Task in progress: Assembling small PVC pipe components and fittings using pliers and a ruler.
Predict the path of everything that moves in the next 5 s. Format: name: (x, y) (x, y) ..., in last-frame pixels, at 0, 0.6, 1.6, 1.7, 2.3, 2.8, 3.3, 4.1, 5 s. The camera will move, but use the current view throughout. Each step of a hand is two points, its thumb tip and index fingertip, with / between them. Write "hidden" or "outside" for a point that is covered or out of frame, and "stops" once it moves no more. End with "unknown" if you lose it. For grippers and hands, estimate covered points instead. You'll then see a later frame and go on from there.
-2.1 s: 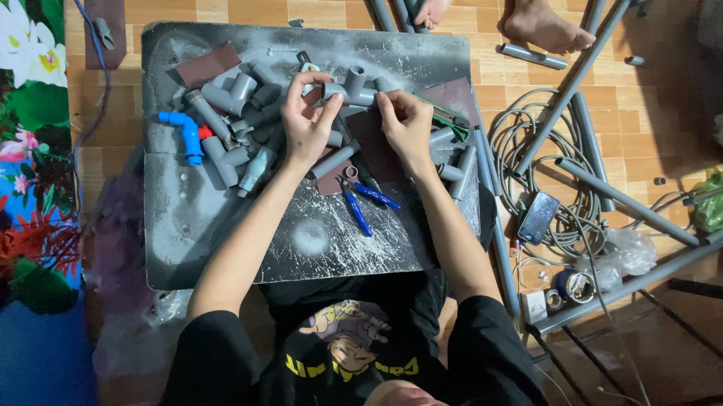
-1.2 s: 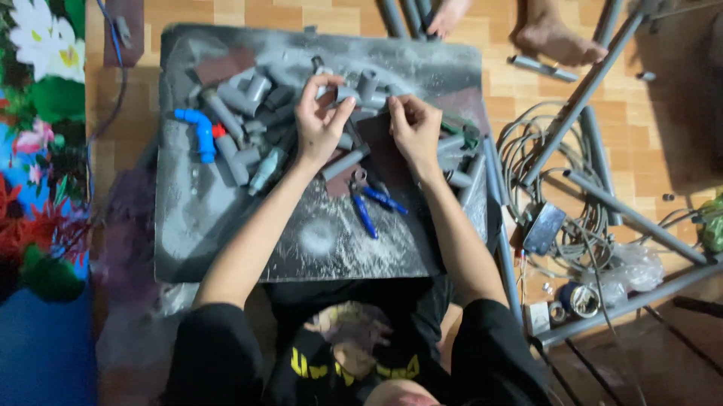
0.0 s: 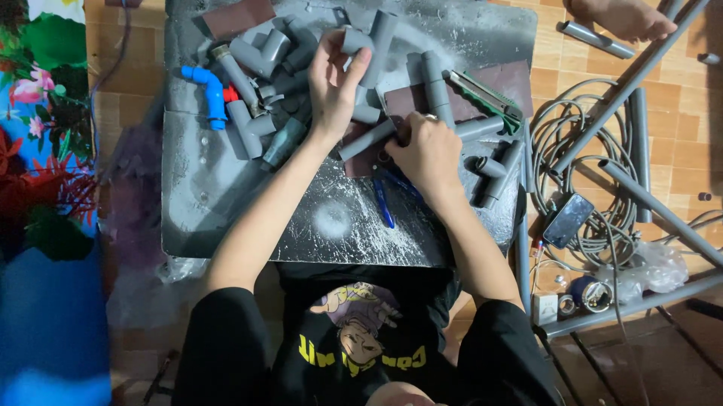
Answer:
gray PVC tee fitting assembly: (371, 45) (376, 51) (379, 54) (380, 53) (382, 62) (384, 59) (387, 66) (383, 64) (392, 72)
long flat metal file with dark handle: (387, 114) (427, 56) (377, 61) (378, 60) (414, 60) (383, 62) (389, 64) (385, 65) (392, 67)
left hand: (365, 56)/(356, 37) (370, 63)/(363, 46) (364, 60)/(357, 40) (363, 58)/(361, 39) (370, 59)/(370, 47) (367, 61)/(366, 47) (372, 63)/(372, 53) (366, 58)/(371, 52) (375, 65)/(378, 57)
right hand: (390, 142)/(409, 133) (434, 108)/(446, 89) (411, 131)/(409, 92) (410, 132)/(408, 94) (426, 117)/(427, 79) (414, 127)/(411, 91) (415, 128)/(414, 90) (414, 132)/(412, 94) (419, 129)/(417, 91)

